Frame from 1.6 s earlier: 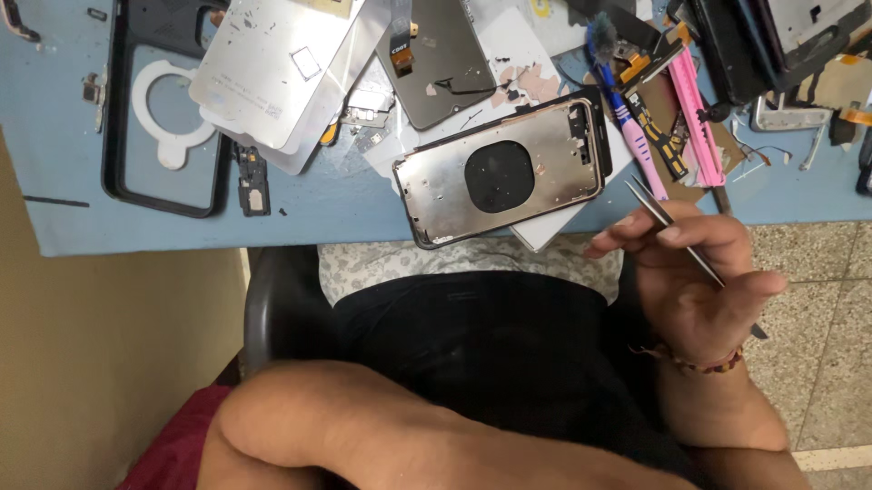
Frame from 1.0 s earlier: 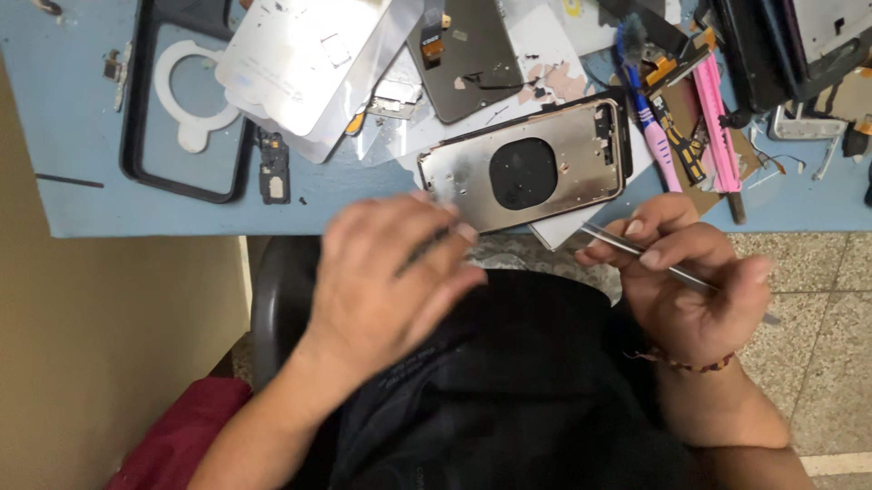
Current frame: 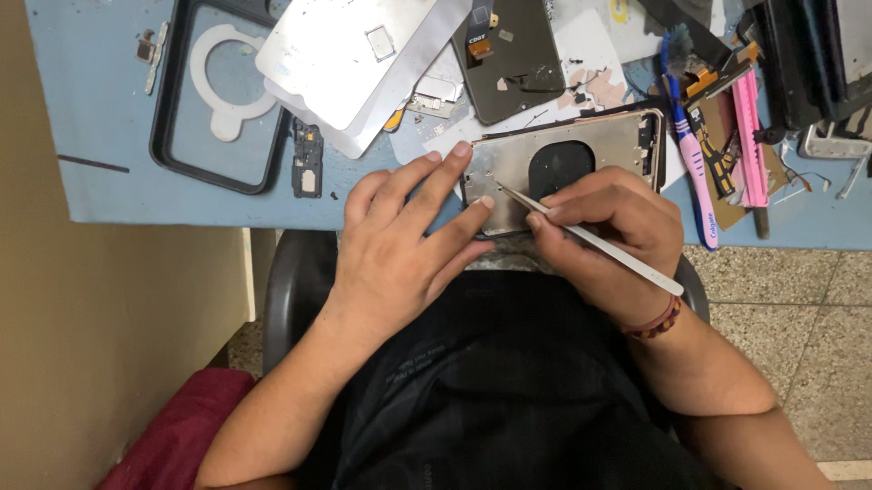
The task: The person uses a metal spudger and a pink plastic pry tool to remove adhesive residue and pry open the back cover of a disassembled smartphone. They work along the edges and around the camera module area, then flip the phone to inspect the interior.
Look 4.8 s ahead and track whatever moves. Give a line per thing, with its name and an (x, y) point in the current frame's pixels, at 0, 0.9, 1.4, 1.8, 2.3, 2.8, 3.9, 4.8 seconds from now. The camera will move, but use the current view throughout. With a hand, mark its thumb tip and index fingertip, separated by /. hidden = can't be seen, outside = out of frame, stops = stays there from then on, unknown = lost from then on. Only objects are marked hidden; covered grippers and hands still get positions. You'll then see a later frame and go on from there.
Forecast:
metal tweezers: (591, 240) (577, 261) (572, 262) (569, 259) (568, 255) (584, 243) (630, 235) (627, 250)
left hand: (489, 250)/(482, 205) (489, 250)/(484, 205) (491, 252)/(484, 207) (490, 251)/(482, 206) (489, 251)/(481, 206) (491, 252)/(483, 206) (488, 251)/(483, 207) (491, 257)/(486, 182)
right hand: (535, 221)/(557, 216) (526, 231)/(557, 234) (523, 233)/(551, 235) (522, 229)/(552, 235) (524, 225)/(556, 234) (544, 215)/(579, 232) (556, 216)/(584, 211) (585, 218)/(577, 209)

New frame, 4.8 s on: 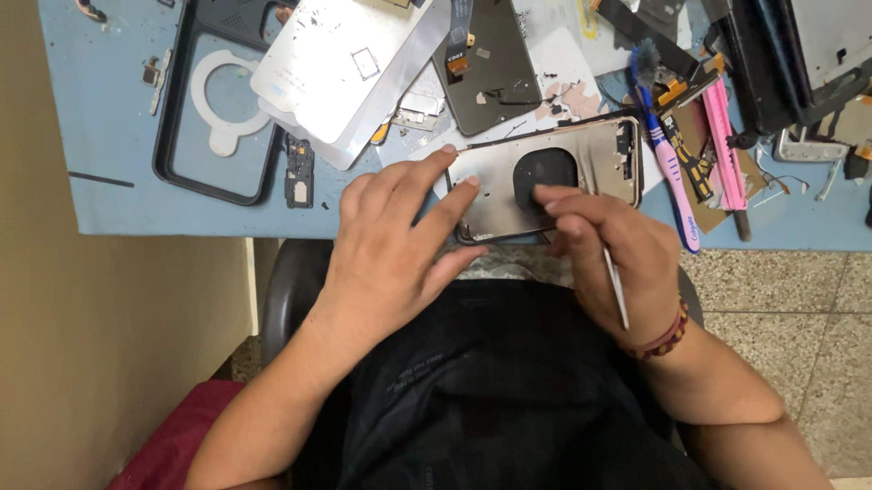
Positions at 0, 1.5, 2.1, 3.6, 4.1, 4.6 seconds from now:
metal tweezers: (606, 245) (551, 228) (559, 235) (550, 225) stops
left hand: (479, 257)/(471, 184) (441, 260)/(445, 167) (447, 222)/(473, 178) (430, 195)/(426, 182) (427, 207)/(437, 184) (441, 207)/(442, 175)
right hand: (565, 216)/(558, 208) (479, 254)/(536, 226) (484, 269)/(545, 236) (479, 244)/(532, 219) (488, 239)/(541, 228) (484, 249)/(541, 232)

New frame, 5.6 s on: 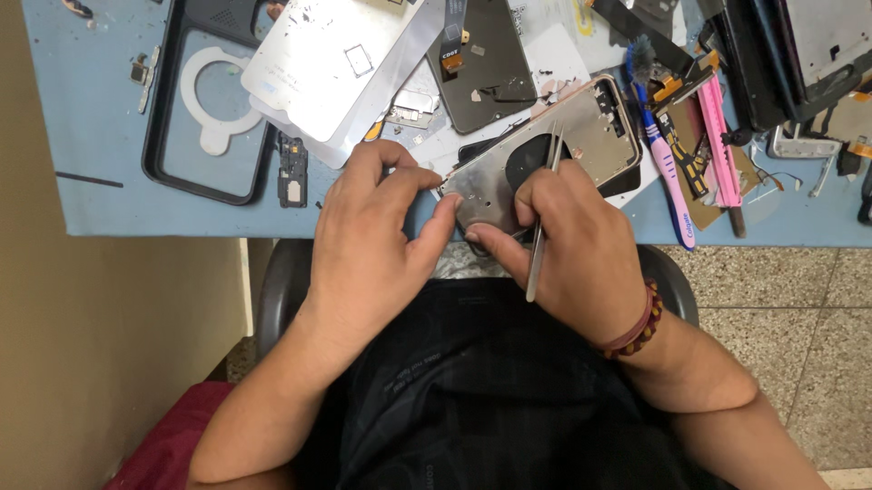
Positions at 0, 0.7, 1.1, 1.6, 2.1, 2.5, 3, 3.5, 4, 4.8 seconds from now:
metal tweezers: (542, 214) (600, 217) (595, 214) (622, 195) (645, 200) (720, 223) (719, 258) (655, 280) (621, 289) (680, 245)
left hand: (452, 203)/(432, 180) (472, 244)/(458, 196) (497, 259)/(477, 178) (481, 245)/(482, 178) (515, 251)/(513, 194) (509, 239)/(513, 197) (467, 252)/(478, 228) (425, 303)/(420, 280) (375, 316)/(357, 314) (442, 336)/(437, 287)
right hand: (475, 235)/(531, 215) (536, 224)/(569, 216) (538, 222)/(562, 219) (569, 192)/(592, 195) (580, 207)/(608, 195) (797, 241)/(691, 204) (801, 254)/(690, 235) (612, 275)/(630, 274) (580, 282)/(603, 276) (632, 231)/(668, 239)

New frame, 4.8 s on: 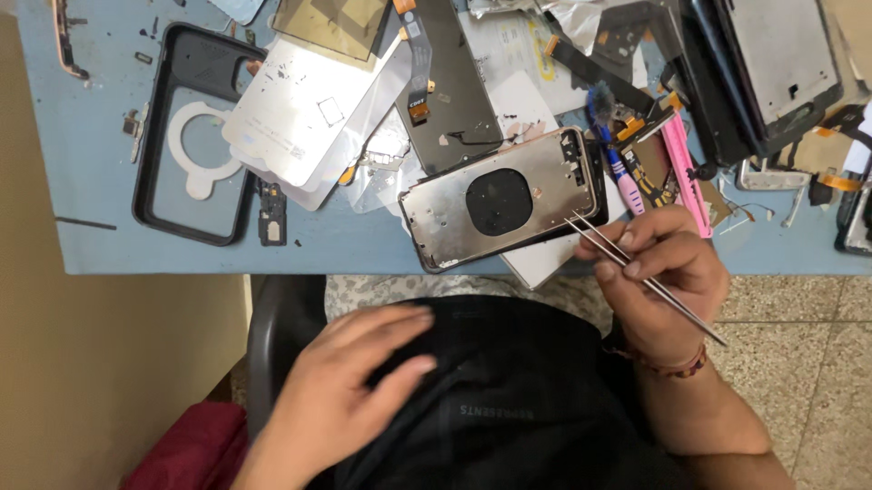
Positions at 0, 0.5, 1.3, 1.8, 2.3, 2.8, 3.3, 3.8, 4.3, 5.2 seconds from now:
metal tweezers: (647, 279) (670, 262) (650, 272) (652, 270) (636, 255) (633, 269) (630, 266) (621, 271) (618, 272) (637, 264)
left hand: (421, 366)/(417, 318) (520, 267)/(525, 221) (512, 259)/(523, 218) (506, 278)/(516, 232) (539, 311)/(538, 208) (531, 282)/(538, 207) (528, 278)/(537, 207) (527, 278)/(537, 207) (527, 277)/(528, 202) (527, 277)/(528, 205)
right hand: (603, 265)/(636, 273) (634, 244)/(685, 239) (603, 245)/(631, 246) (600, 238)/(632, 247) (582, 221)/(614, 222) (579, 226)/(608, 237) (579, 221)/(607, 236) (570, 219)/(599, 240) (567, 234)/(599, 249) (605, 228)/(631, 228)

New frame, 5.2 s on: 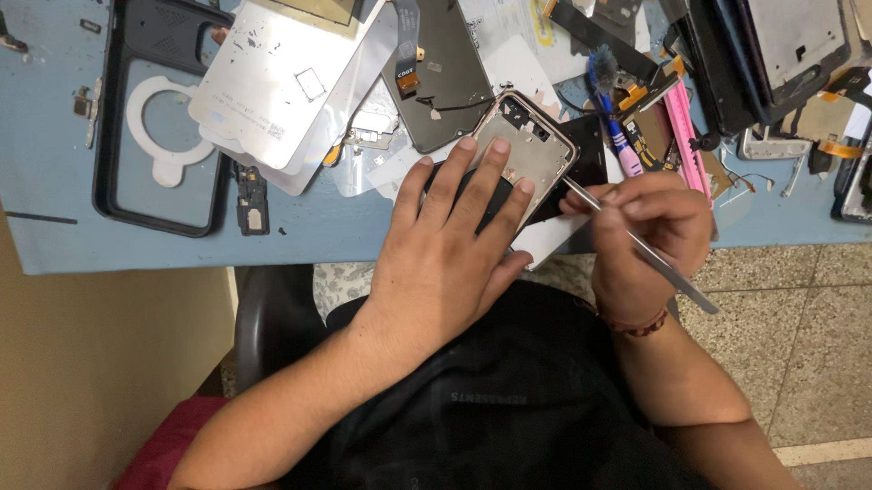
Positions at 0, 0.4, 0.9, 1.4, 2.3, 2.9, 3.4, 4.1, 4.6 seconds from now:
metal tweezers: (640, 245) (635, 312) (674, 250) (693, 236) (641, 216) (632, 221) (602, 235) (731, 258) (693, 56)
right hand: (606, 208)/(634, 207) (603, 255)/(575, 255) (638, 208)/(608, 210) (682, 199)/(637, 197) (588, 174)/(617, 186) (582, 173)/(608, 192) (563, 183)/(589, 200) (677, 191)/(666, 205) (692, 97)/(689, 81)

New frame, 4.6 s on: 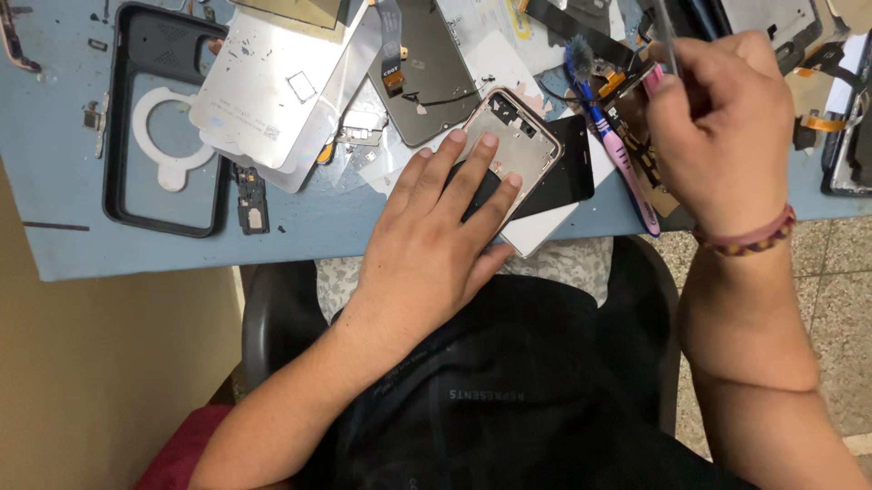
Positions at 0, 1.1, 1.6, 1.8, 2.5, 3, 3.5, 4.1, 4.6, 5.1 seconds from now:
metal tweezers: (666, 38) (608, 46) (619, 77) stops
pink utility knife: (655, 82) hidden (668, 126) (669, 126) (668, 126) (669, 125) (693, 137) (718, 179) (688, 164) (688, 162)
right hand: (667, 77)/(662, 62) (630, 81)/(647, 66) (678, 141)/(709, 114) (678, 140)/(709, 113) (687, 131)/(714, 112) (676, 149)/(705, 117) (698, 183)/(723, 150) (688, 202)/(668, 194) (587, 175)/(596, 167) (565, 183)/(596, 163)

